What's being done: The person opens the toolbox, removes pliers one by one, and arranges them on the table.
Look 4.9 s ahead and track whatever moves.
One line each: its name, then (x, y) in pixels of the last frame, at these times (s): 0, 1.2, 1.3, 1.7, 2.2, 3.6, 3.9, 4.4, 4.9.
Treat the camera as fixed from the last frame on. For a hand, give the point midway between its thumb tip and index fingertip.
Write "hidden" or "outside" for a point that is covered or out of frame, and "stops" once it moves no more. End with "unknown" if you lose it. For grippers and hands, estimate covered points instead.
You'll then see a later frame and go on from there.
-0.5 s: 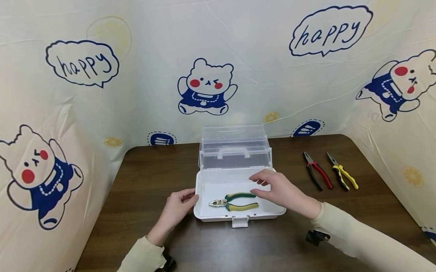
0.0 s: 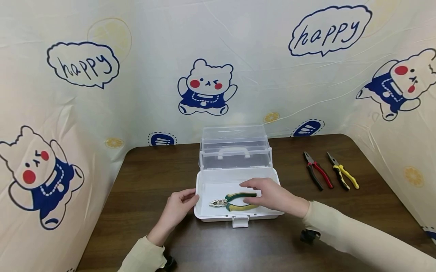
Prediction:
green and yellow pliers: (232, 202) (232, 203) (232, 203) (232, 202) (233, 201) (261, 189) (273, 184) (293, 175) (299, 170)
right hand: (236, 195) (231, 203) (231, 203) (232, 203) (233, 203) (263, 192) (274, 188) (292, 181) (298, 178)

